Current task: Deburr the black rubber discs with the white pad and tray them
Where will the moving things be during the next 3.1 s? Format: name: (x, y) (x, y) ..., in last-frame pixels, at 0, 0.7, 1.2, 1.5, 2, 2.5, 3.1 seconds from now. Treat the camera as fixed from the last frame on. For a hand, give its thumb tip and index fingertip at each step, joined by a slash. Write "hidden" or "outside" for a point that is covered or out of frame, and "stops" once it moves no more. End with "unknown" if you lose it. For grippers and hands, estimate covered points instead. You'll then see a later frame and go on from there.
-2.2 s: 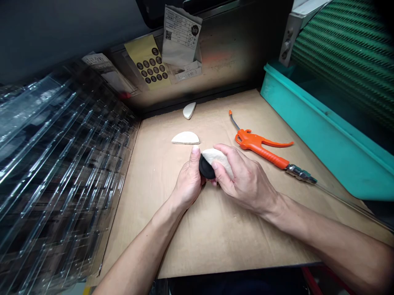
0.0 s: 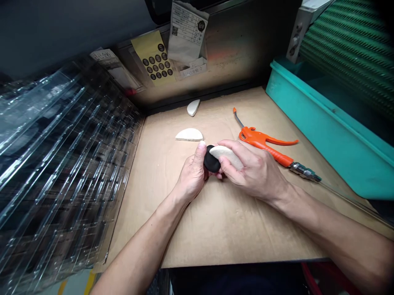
black rubber disc: (212, 160) (212, 160) (211, 149) (215, 155) (212, 153) (215, 155) (194, 143)
white half-moon pad: (227, 157) (227, 157) (238, 143) (231, 150) (229, 160) (234, 151) (234, 156)
left hand: (204, 141)/(218, 158) (205, 141)/(217, 159) (200, 139)/(208, 136) (206, 141)/(221, 143) (205, 141)/(218, 140) (209, 145)/(220, 143) (187, 137)/(193, 130)
right hand: (224, 158)/(218, 144) (223, 159)/(216, 146) (230, 146)/(231, 134) (225, 152)/(223, 140) (224, 163)/(215, 151) (230, 154)/(221, 143) (229, 157)/(224, 152)

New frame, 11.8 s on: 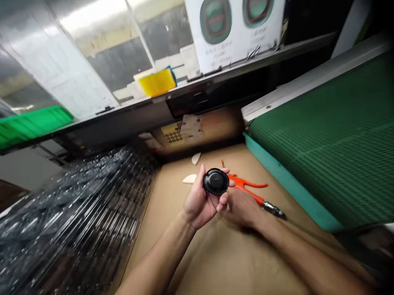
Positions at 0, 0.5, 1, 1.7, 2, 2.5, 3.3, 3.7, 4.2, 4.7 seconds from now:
black rubber disc: (216, 182) (201, 197) (208, 198) (203, 195) (205, 200) (206, 205) (205, 204) (206, 207) stops
white half-moon pad: (228, 194) (230, 191) (227, 187) (220, 198) (221, 194) (218, 198) (209, 203) (211, 201) (219, 209) (216, 207)
left hand: (204, 168)/(228, 171) (195, 186)/(208, 192) (212, 202)/(212, 194) (195, 185)/(207, 188) (196, 184)/(212, 196) (201, 189)/(217, 198) (193, 187)/(214, 199) (194, 189)/(212, 204) (195, 187)/(215, 195) (199, 188)/(217, 200)
right hand: (221, 207)/(219, 197) (224, 195)/(226, 183) (220, 194)/(219, 178) (216, 202)/(209, 190) (220, 196)/(217, 186) (218, 202)/(213, 199) (210, 206)/(207, 200) (212, 204)/(209, 196) (219, 212)/(216, 208) (214, 210)/(210, 205)

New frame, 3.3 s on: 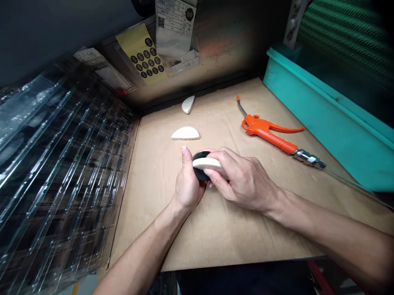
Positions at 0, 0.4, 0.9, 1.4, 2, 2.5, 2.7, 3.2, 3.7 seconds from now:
black rubber disc: (202, 166) (203, 168) (204, 166) (207, 168) (210, 172) (208, 169) (207, 168) (206, 169) (208, 171)
white half-moon pad: (209, 165) (213, 162) (224, 171) (219, 169) (222, 161) (227, 159) (230, 165) (228, 162) (219, 162)
left hand: (183, 144)/(215, 158) (185, 146)/(213, 165) (187, 143)/(217, 153) (192, 145)/(219, 159) (196, 144)/(220, 174) (198, 145)/(219, 170) (196, 144)/(221, 162) (198, 146)/(220, 164) (199, 146)/(217, 172)
right hand: (211, 169)/(206, 161) (214, 166)/(209, 155) (225, 175)/(219, 169) (218, 174)/(211, 167) (221, 166)/(219, 161) (226, 165)/(225, 161) (226, 171)/(226, 169) (226, 167)/(229, 164) (217, 165)/(219, 162)

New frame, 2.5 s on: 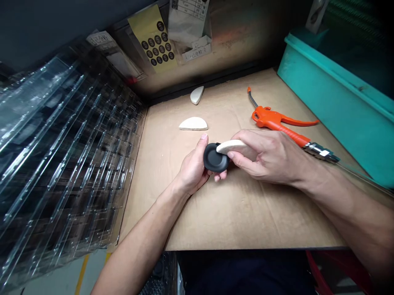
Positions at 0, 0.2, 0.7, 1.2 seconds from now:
white half-moon pad: (235, 148) (238, 154) (236, 151) (227, 150)
right hand: (234, 154)/(232, 150) (234, 159)/(234, 158) (234, 155)/(236, 153) (225, 153)/(227, 151)

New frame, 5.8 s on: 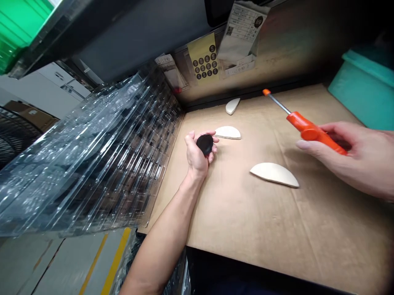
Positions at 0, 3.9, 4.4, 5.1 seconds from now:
white half-moon pad: (275, 174) (275, 174) (275, 174) (276, 189)
orange air blow gun: (313, 133) (309, 148) stops
right hand: (301, 142)/(317, 136) (267, 146)/(282, 128) (245, 177)/(255, 162) (261, 183)/(267, 166)

